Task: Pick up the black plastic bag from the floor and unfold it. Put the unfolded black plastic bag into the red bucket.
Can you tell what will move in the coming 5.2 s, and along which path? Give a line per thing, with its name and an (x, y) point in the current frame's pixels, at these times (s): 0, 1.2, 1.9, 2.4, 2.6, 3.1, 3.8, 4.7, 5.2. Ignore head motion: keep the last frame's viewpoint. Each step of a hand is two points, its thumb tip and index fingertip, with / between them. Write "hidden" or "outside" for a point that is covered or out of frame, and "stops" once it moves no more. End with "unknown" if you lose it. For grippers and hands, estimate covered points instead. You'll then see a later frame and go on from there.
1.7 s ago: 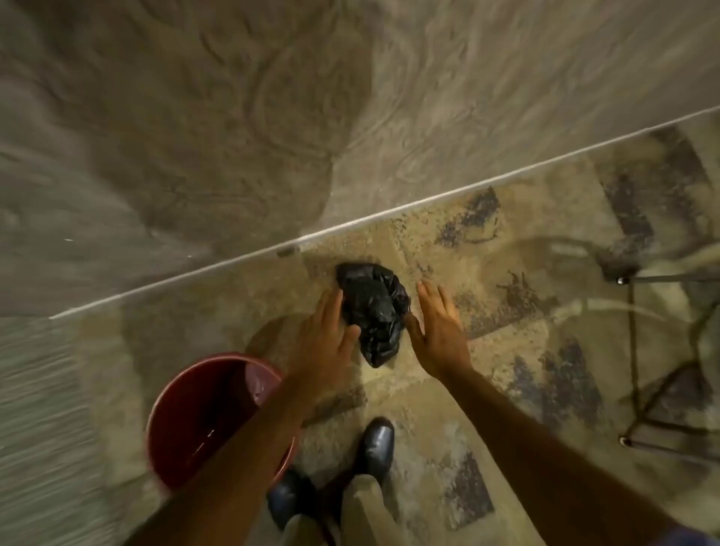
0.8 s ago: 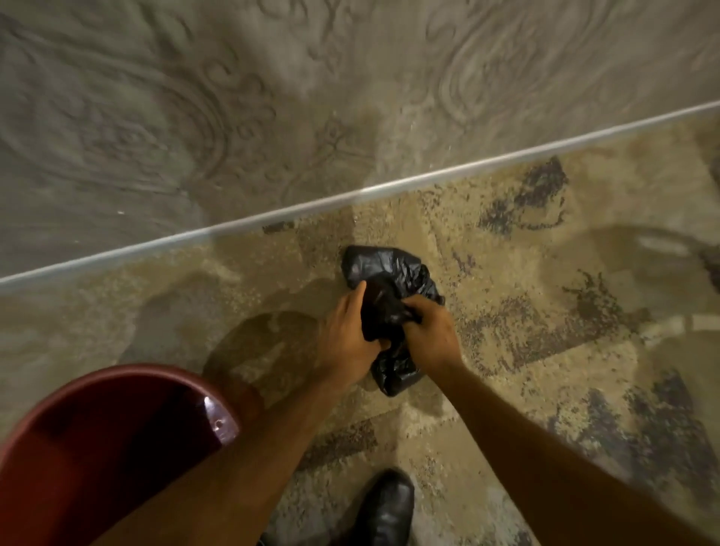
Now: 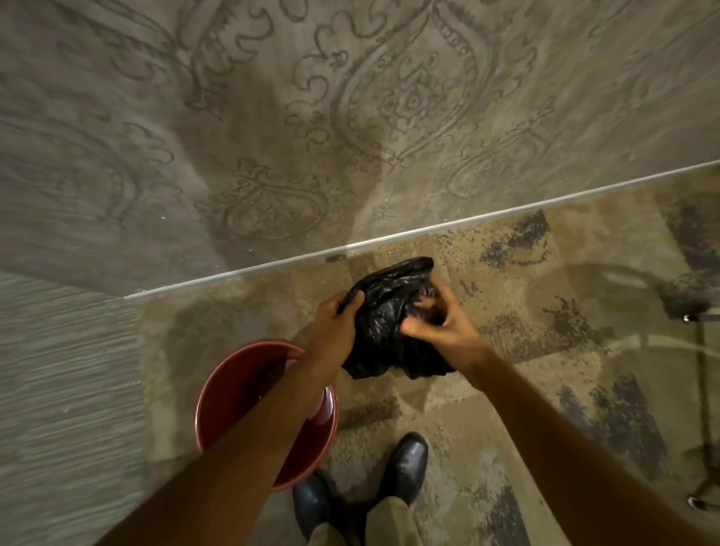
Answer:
black plastic bag: (391, 317) (408, 340) (345, 366) (286, 391) (242, 425) (218, 503) (243, 463) (277, 418) (277, 386)
left hand: (362, 292)/(372, 291) (354, 381)/(362, 373) (349, 358)/(353, 286) (206, 394)/(199, 395) (166, 537)/(159, 510) (139, 480)/(124, 482) (229, 468)/(243, 453) (214, 378)/(222, 356) (208, 369)/(216, 339)
right hand: (404, 325)/(420, 280) (465, 307)/(443, 303) (385, 379)/(361, 367) (374, 416)/(368, 379) (362, 434)/(354, 408) (322, 464)/(330, 461) (311, 399)/(316, 393) (315, 395)/(299, 367) (324, 356)/(316, 349)

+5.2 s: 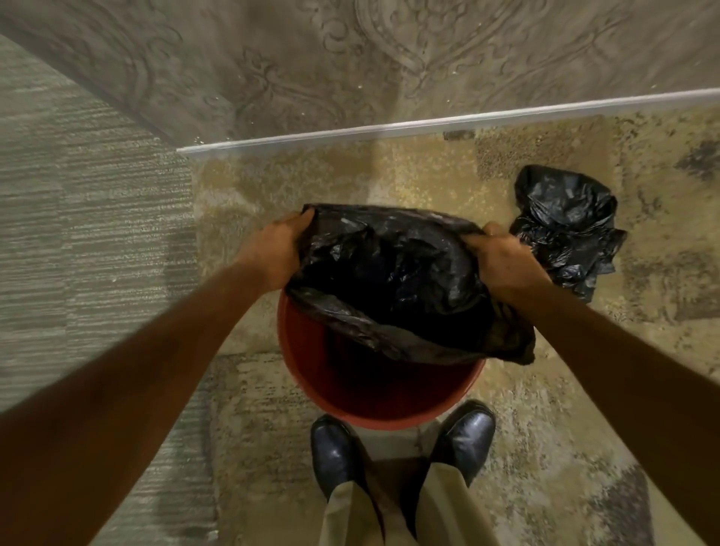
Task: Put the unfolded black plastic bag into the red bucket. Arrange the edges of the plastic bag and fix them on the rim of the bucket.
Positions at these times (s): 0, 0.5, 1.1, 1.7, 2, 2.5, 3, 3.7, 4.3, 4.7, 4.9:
black plastic bag: (396, 284) (383, 299) (379, 321) (373, 304) (371, 317) (381, 309) (378, 301) (380, 306) (378, 305) (378, 315) (370, 327)
left hand: (297, 245)/(309, 205) (278, 318)/(283, 292) (306, 397)/(305, 375) (291, 358)/(299, 357) (348, 360)/(366, 333) (352, 348)/(349, 303) (358, 352)/(351, 314) (355, 347)/(350, 303) (353, 292)/(346, 281) (360, 372)/(347, 351) (343, 378)/(329, 361)
right hand: (473, 252)/(456, 241) (495, 328)/(498, 305) (461, 395)/(452, 399) (472, 362)/(463, 348) (385, 345)/(375, 329) (382, 363)/(393, 335) (348, 327)/(349, 321) (366, 368)/(377, 353) (388, 296)/(397, 273) (368, 390)/(382, 382) (375, 380)/(381, 369)

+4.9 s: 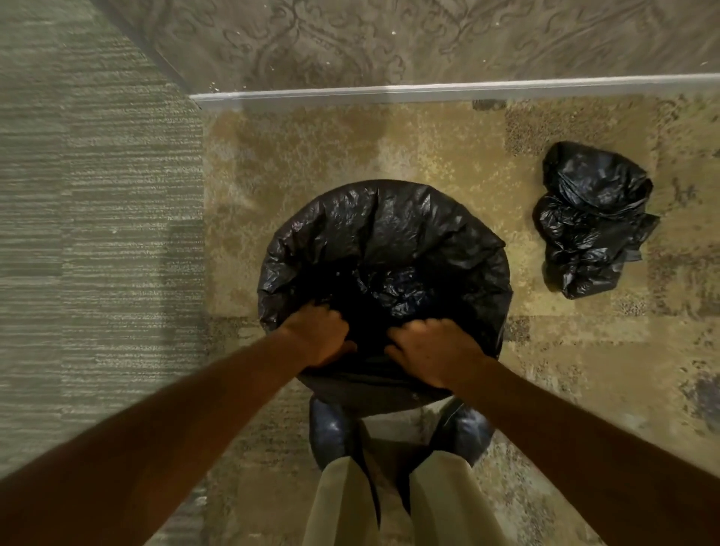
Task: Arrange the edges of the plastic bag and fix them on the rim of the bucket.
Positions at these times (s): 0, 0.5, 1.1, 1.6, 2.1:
black plastic bag: (385, 293) (388, 283) (384, 284) (361, 182) (346, 124)
red bucket: (386, 297) (386, 297) (383, 286) (360, 185) (344, 125)
left hand: (353, 344)/(337, 327) (324, 264)/(346, 205) (290, 232)/(281, 217) (237, 185)/(243, 160) (251, 141)/(254, 113)
right hand: (388, 346)/(394, 338) (456, 263)/(446, 210) (485, 277)/(500, 254) (478, 156)/(473, 117) (439, 106)/(435, 68)

